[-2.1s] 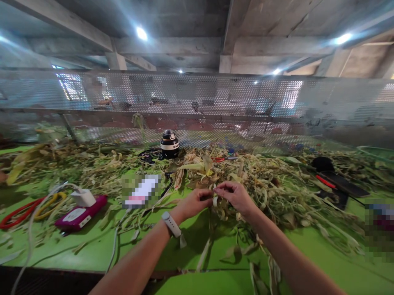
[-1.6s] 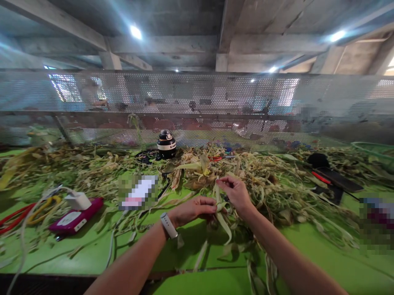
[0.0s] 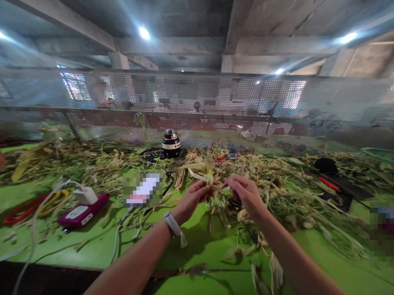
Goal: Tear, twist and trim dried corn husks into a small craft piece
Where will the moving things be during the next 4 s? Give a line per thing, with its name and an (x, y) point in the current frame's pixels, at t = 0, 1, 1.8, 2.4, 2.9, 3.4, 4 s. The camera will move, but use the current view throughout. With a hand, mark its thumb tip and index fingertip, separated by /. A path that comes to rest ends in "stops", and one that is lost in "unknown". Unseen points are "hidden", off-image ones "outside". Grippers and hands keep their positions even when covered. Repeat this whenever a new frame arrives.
pale green corn husk piece: (214, 188) (214, 183) (217, 187) (218, 204) (213, 184) (209, 184) (216, 187)
left hand: (212, 187)/(214, 188) (218, 189)/(213, 201) (219, 193)/(215, 204) (231, 213)/(219, 231) (214, 188)/(217, 185) (211, 184)/(214, 180) (217, 190)/(220, 192)
right hand: (224, 186)/(219, 193) (223, 179)/(223, 185) (220, 187)/(218, 185) (212, 191)/(211, 194) (213, 198)/(215, 203) (205, 206)/(213, 213) (221, 182)/(218, 184)

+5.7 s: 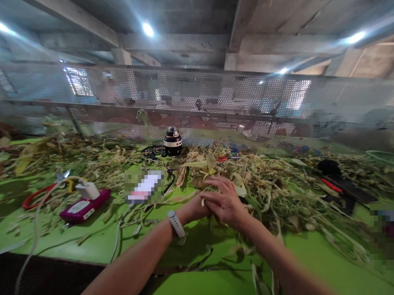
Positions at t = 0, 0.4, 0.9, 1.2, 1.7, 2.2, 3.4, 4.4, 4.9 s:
pale green corn husk piece: (209, 203) (221, 203) (222, 201) (210, 179) (205, 177) (212, 183) (213, 186) (214, 179) (208, 178)
left hand: (220, 208)/(217, 203) (229, 216)/(223, 224) (220, 193)/(220, 201) (213, 181)/(217, 181) (208, 179)/(208, 174) (208, 188)/(216, 184) (212, 190)/(214, 186) (216, 186)/(215, 183) (209, 179)/(203, 177)
right hand: (206, 202)/(199, 196) (219, 185)/(218, 186) (228, 179)/(225, 177) (222, 185)/(220, 186) (212, 194)/(212, 199) (219, 186)/(219, 188) (218, 188)/(217, 189) (222, 182)/(224, 183) (213, 197)/(220, 181)

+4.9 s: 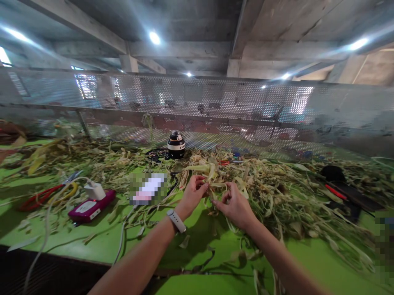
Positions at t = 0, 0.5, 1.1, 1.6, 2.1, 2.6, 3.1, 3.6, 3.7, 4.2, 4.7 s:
pale green corn husk piece: (210, 181) (213, 187) (212, 186) (218, 186) (222, 186) (221, 187) (221, 186) (221, 186) (220, 187) (218, 190) (219, 193)
left hand: (212, 183)/(205, 180) (210, 182)/(208, 178) (209, 182)/(208, 178) (215, 190)/(218, 188) (221, 194)/(218, 190) (217, 190)/(215, 185) (217, 190)/(214, 185) (216, 189)/(215, 186) (215, 188)/(213, 186) (217, 190)/(214, 188) (217, 192)/(216, 188)
right hand: (215, 201)/(222, 185) (220, 196)/(220, 187) (218, 200)/(214, 193) (223, 190)/(221, 189) (225, 186)/(229, 181) (226, 190)/(226, 191) (232, 184)/(232, 184) (230, 188)/(232, 188) (227, 189)/(229, 190) (219, 195)/(217, 196) (221, 194)/(221, 198)

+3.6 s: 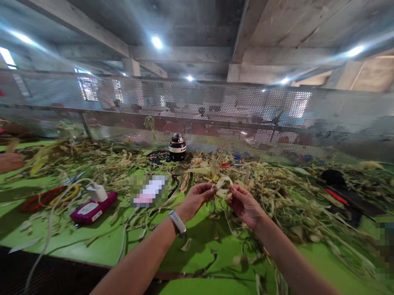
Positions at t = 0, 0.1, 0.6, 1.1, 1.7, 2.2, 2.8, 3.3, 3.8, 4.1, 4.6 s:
pale green corn husk piece: (223, 188) (221, 189) (219, 193) (220, 196) (221, 197) (220, 194) (221, 195) (224, 206) (229, 215) (227, 215) (222, 204)
left hand: (217, 192)/(217, 189) (217, 191)/(215, 188) (219, 193)/(215, 191) (219, 194)/(217, 191) (219, 194)/(215, 191) (221, 195)/(215, 193) (222, 199)/(222, 197) (225, 206)/(226, 202) (226, 217)/(223, 222) (233, 218)/(230, 229) (222, 196)/(218, 203)
right hand: (232, 191)/(234, 191) (228, 192)/(231, 193) (220, 198)/(218, 199) (222, 197)/(222, 200) (223, 198)/(224, 202) (221, 195)/(223, 198) (223, 193)/(223, 194) (225, 194)/(224, 198) (230, 188)/(228, 192) (227, 189)/(226, 193) (222, 191)/(231, 204)

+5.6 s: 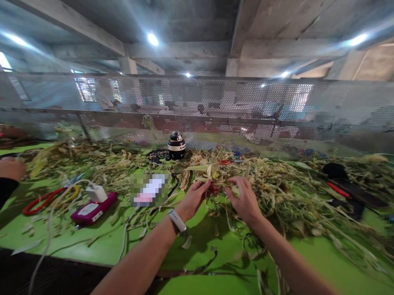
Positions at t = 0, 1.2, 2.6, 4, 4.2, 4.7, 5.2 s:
pale green corn husk piece: (211, 181) (212, 184) (216, 187) (217, 184) (218, 186) (217, 185) (216, 190)
left hand: (213, 182)/(213, 186) (214, 181)/(216, 182) (216, 185)/(218, 191) (219, 190)/(221, 185) (220, 192)/(221, 187) (219, 190)/(218, 185) (219, 197)/(219, 197)
right hand: (227, 187)/(226, 187) (217, 191)/(220, 205) (223, 188)/(223, 200) (225, 189)/(222, 189) (223, 190)/(221, 192) (222, 189)/(223, 187) (220, 194)/(218, 193)

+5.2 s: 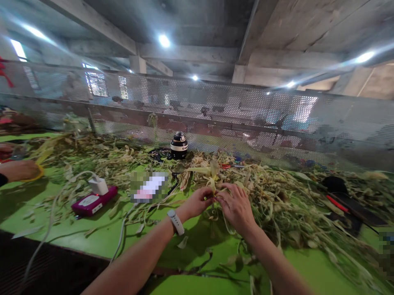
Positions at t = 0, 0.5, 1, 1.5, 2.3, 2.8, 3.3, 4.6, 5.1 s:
pale green corn husk piece: (215, 193) (219, 194) (221, 193) (218, 191) (215, 190) (216, 193) (219, 195) (218, 197) (220, 203)
left hand: (218, 200)/(217, 200) (215, 202)/(218, 203) (220, 201)/(217, 189) (219, 196)/(216, 193) (215, 190)/(214, 192) (218, 202)/(217, 205) (220, 197)/(220, 196) (221, 206)/(221, 209) (222, 214)/(221, 217)
right hand: (218, 197)/(216, 196) (220, 194)/(222, 197) (220, 192)/(224, 199) (218, 194)/(219, 200) (220, 194)/(221, 193) (223, 193)/(219, 194) (229, 188)/(224, 190) (217, 197)/(219, 194) (219, 195)/(219, 195)

